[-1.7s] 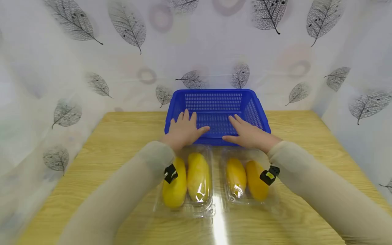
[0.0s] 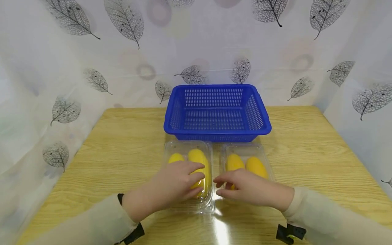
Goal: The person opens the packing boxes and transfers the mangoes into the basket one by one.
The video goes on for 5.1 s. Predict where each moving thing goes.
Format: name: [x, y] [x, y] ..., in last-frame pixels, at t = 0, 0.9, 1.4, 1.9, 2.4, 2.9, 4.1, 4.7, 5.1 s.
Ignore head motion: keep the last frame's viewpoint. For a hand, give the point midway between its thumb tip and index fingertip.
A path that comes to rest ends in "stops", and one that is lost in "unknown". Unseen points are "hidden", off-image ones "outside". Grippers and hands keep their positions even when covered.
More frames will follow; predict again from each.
clear plastic clamshell box: [187, 177] [187, 177] [185, 178] [180, 176] [176, 174] stops
clear plastic box of orange mangoes: [248, 172] [248, 172] [248, 172] [248, 172] [248, 172] [255, 166] stops
left hand: [202, 184] [206, 206] [206, 210] [200, 209] [196, 205] [194, 206] [202, 204] [201, 204] [199, 207]
right hand: [215, 190] [215, 208] [212, 214] [204, 210] [200, 204] [211, 193] [200, 207] stops

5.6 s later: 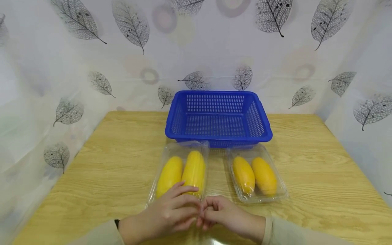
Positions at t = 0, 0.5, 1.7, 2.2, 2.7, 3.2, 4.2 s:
left hand: [197, 216] [197, 217] [192, 219] [194, 198] [208, 155] [209, 155] [207, 159]
right hand: [199, 217] [198, 218] [210, 152] stops

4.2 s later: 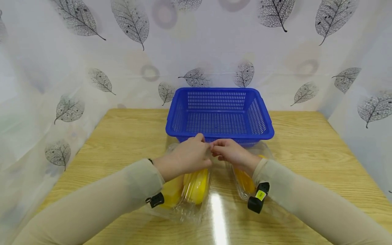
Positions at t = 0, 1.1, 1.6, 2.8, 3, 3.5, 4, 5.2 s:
clear plastic clamshell box: [183, 180] [183, 180] [179, 182] [167, 183] stops
left hand: [208, 157] [204, 147] [181, 135] [136, 130] [135, 131] [132, 132] [128, 135] [126, 150]
right hand: [211, 149] [213, 151] [214, 151] [217, 146] [217, 145] [221, 146] [221, 146] [221, 151]

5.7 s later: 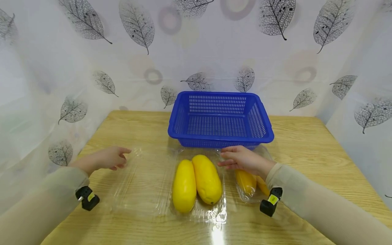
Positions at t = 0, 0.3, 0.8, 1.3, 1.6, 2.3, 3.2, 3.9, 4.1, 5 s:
slender yellow mango: [184, 186] [184, 186] [184, 186] [184, 186] [184, 186] [184, 186] [189, 185] [189, 183] [189, 181] [191, 170]
left hand: [128, 157] [130, 159] [132, 160] [141, 155] [161, 154] [189, 173] [198, 180] [195, 183] [195, 181] [193, 171]
right hand: [222, 153] [221, 153] [222, 153] [230, 151] [244, 141] [258, 130] [258, 139] stops

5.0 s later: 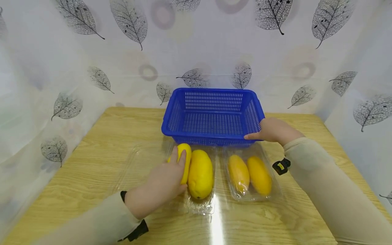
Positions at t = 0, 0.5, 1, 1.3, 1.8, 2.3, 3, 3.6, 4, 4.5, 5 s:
slender yellow mango: [179, 169] [179, 156] [180, 144] [181, 140] [184, 125] [185, 111] [187, 100] [186, 98] [187, 102] [185, 110] [185, 112]
left hand: [185, 169] [183, 159] [184, 145] [186, 136] [190, 119] [191, 104] [194, 96] [192, 95] [192, 99] [190, 106] [192, 110]

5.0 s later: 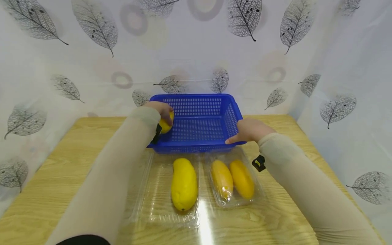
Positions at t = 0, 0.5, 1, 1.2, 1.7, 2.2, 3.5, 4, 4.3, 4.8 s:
left hand: [171, 117] [170, 119] [167, 123] [168, 121] [169, 114] [178, 116] [190, 169] [196, 174] [196, 179] [193, 179]

